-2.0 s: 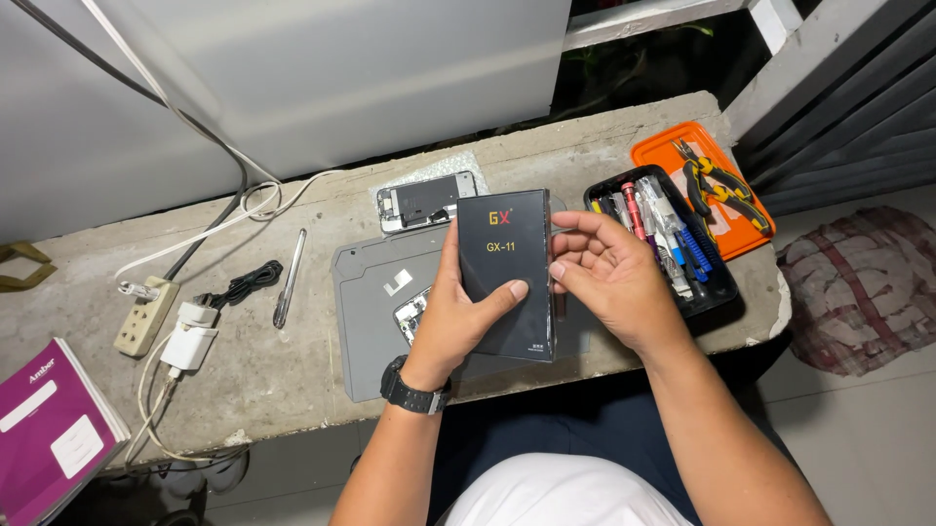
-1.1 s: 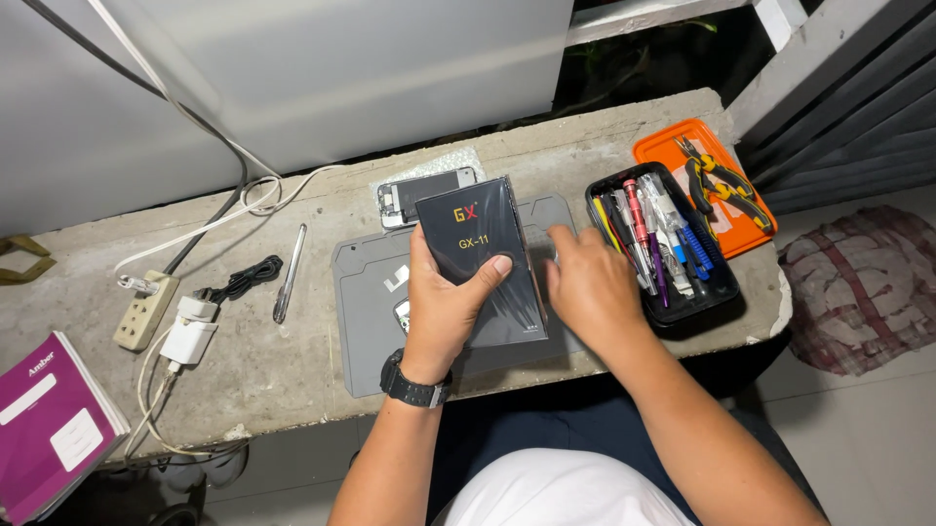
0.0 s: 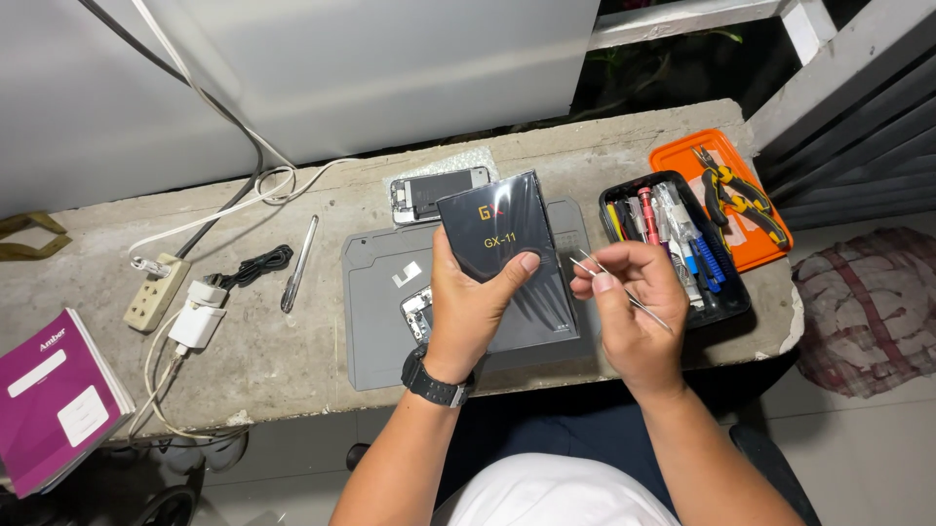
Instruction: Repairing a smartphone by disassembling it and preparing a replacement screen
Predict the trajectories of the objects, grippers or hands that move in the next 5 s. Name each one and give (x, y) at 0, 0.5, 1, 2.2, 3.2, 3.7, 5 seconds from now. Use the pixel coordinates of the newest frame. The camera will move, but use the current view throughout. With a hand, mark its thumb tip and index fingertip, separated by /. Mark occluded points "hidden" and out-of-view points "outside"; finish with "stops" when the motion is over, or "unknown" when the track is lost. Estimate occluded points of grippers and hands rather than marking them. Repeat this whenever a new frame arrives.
black GX-11 screen box: (507, 263) (516, 259) (520, 258) (498, 252) (555, 280) (532, 282) (579, 263)
clear plastic wrap: (507, 263) (519, 259) (523, 259) (501, 255) (556, 283) (536, 287) (526, 272)
metal tweezers: (623, 291) (611, 290) (613, 292) (692, 301) (624, 289) (596, 284) hidden
left hand: (541, 255)/(482, 213) (550, 252)/(486, 207) (549, 254)/(487, 211) (526, 247)/(474, 209) (574, 273)/(544, 233) (565, 258)/(500, 198) (460, 231)/(484, 213)
right hand: (602, 273)/(599, 256) (595, 268)/(594, 260) (597, 265)/(594, 262) (634, 287)/(625, 292) (640, 241)/(623, 219) (556, 284)/(562, 248) (617, 234)/(629, 204)

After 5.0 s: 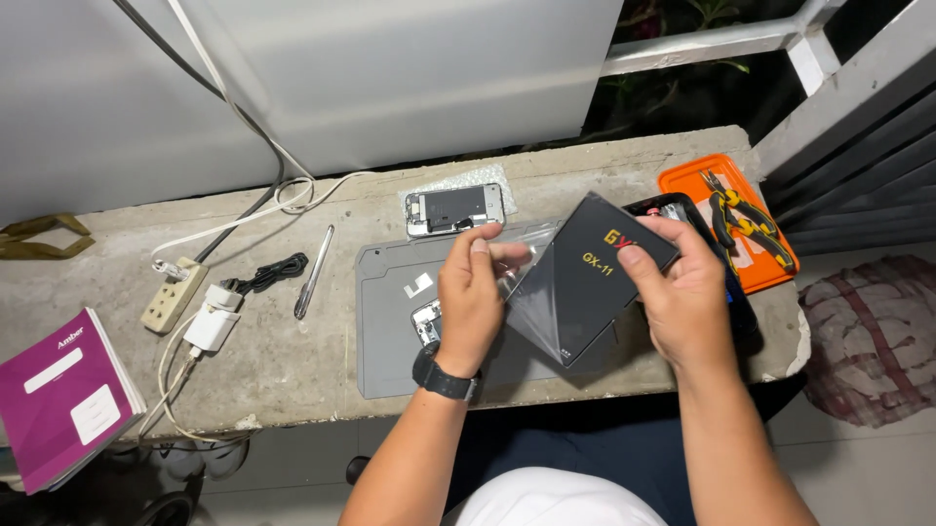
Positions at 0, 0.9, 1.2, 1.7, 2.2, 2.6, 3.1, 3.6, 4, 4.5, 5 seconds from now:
black GX-11 screen box: (591, 278) (638, 241) (608, 236) (567, 273) (561, 274) (601, 258) (581, 252) (586, 246) (565, 287) (542, 305) (510, 311)
clear plastic wrap: (538, 285) (541, 297) (522, 285) (538, 285) (545, 247) (569, 253) (553, 251) (557, 249) (518, 223) (394, 257) (77, 298)
left hand: (476, 243)/(499, 227) (540, 298)/(549, 289) (501, 265)/(513, 259) (543, 280)/(537, 277) (517, 254)/(517, 266) (572, 306)/(526, 257) (492, 272)/(496, 273) (503, 277)/(500, 277) (449, 227)/(459, 237) (328, 245)/(310, 221) outside/(14, 365)
right hand: (628, 250)/(640, 222) (705, 208)/(720, 189) (677, 213)/(684, 195) (594, 217)/(553, 233) (597, 263)/(557, 250) (582, 265)/(575, 236) (581, 263)/(587, 234) (566, 256)/(584, 225) (566, 307)/(564, 262) (552, 321)/(536, 283) (516, 325)/(498, 292)

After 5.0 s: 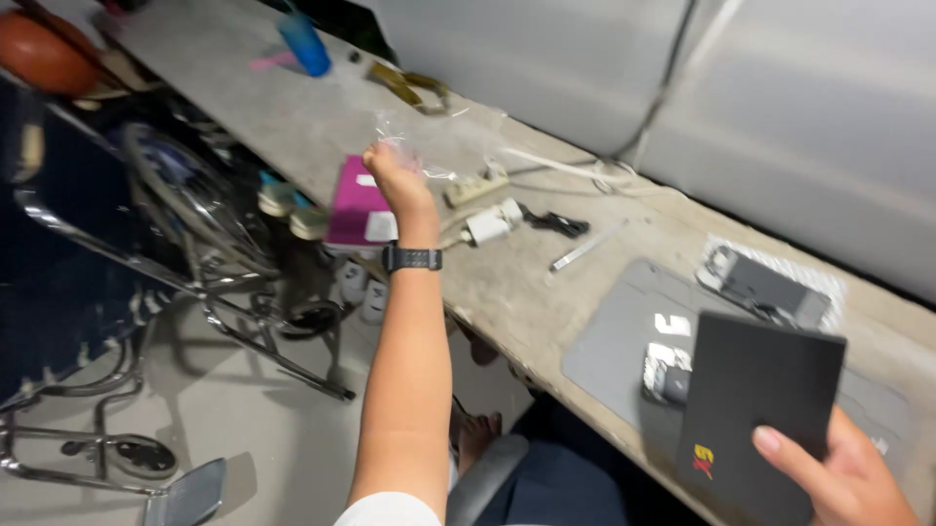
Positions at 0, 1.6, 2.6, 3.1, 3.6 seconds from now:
black GX-11 screen box: (760, 416) outside (815, 406) (840, 410) (895, 431)
clear plastic wrap: (436, 143) (455, 185) stops
left hand: (378, 147)/(383, 160) outside (799, 364)/(786, 344) (837, 390)/(816, 355) (881, 467)/(877, 399)
right hand: (763, 434)/(757, 390) outside (839, 445)/outside (766, 463)/(860, 384) (893, 504)/(925, 431)

